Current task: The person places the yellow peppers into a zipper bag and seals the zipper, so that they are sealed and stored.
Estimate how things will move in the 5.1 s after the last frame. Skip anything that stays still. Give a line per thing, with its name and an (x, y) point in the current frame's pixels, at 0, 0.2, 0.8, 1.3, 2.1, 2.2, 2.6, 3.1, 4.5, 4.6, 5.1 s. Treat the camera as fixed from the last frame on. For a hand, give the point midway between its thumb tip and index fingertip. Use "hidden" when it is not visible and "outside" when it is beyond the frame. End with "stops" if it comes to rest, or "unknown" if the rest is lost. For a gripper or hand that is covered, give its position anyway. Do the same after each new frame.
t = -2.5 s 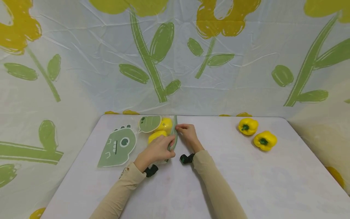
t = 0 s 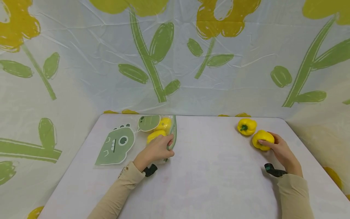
yellow bell pepper: hidden (263, 140) (264, 140) (268, 124) (200, 122) (192, 127) (180, 138) (173, 141) (163, 137) stops

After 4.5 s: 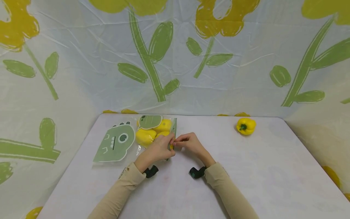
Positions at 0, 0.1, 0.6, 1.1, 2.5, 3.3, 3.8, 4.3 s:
yellow bell pepper: (246, 127) (246, 127) (246, 127) (246, 127) (246, 127) (244, 126) (240, 128) (238, 133)
right hand: (175, 144) (174, 144) (174, 142) (172, 142) (226, 115) (246, 126) (244, 130) (238, 129)

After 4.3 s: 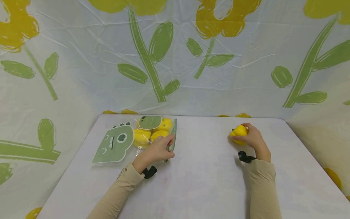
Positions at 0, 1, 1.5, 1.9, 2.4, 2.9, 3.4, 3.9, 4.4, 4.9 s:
yellow bell pepper: (239, 134) (230, 112) (192, 121) (182, 131) (180, 134) (178, 135) (176, 135) (174, 135) (171, 133) (169, 133)
right hand: (239, 130) (232, 106) (194, 118) (183, 129) (181, 131) (179, 132) (179, 132) (179, 132) (177, 131) (175, 133)

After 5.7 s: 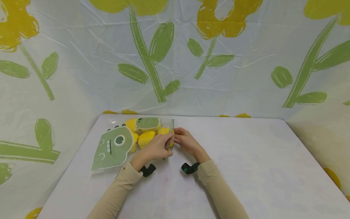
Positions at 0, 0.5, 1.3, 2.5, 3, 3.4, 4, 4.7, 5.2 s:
clear zipper bag with green dinosaur print: (133, 143) (133, 144) (134, 145) (140, 143) (147, 143) stops
yellow bell pepper: (147, 139) (147, 139) (147, 139) (150, 142) (156, 142) stops
yellow bell pepper: (165, 134) (164, 133) (160, 134) (169, 135) (177, 136) stops
left hand: (170, 148) (171, 150) (170, 151) (184, 153) (183, 163) (180, 161) (183, 161) (186, 164) (186, 164)
right hand: (172, 133) (173, 135) (171, 137) (181, 138) (190, 141) (191, 154) (187, 163) (188, 150) (186, 153)

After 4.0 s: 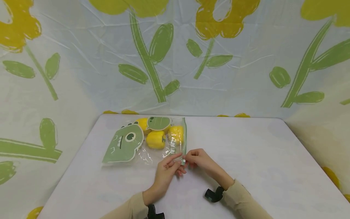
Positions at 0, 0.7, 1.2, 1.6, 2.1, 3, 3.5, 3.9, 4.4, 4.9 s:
left hand: (183, 159) (186, 162) (186, 163) (185, 163) (185, 163) (186, 163) (185, 163) (186, 163) stops
right hand: (186, 162) (187, 149) (185, 152) (186, 153) (186, 145) (186, 140) (184, 145) (184, 140) (186, 125) (185, 120)

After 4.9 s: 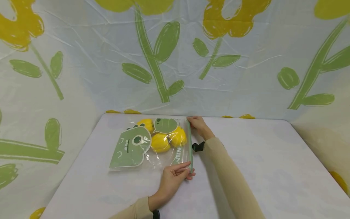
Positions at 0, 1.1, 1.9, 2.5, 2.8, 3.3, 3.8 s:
clear zipper bag with green dinosaur print: (153, 144) (153, 145) (152, 145) (155, 144) (168, 144) (187, 144) (186, 145)
yellow bell pepper: (161, 143) (161, 143) (161, 143) (163, 143) (175, 143) (193, 144) (192, 143)
yellow bell pepper: (177, 137) (177, 137) (177, 137) (180, 138) (192, 138) (210, 139) (209, 139)
left hand: (192, 169) (191, 168) (121, 133) (128, 138) (142, 137) (158, 136) (157, 137)
right hand: (189, 121) (191, 142) (191, 142) (193, 141) (206, 142) (224, 143) (223, 143)

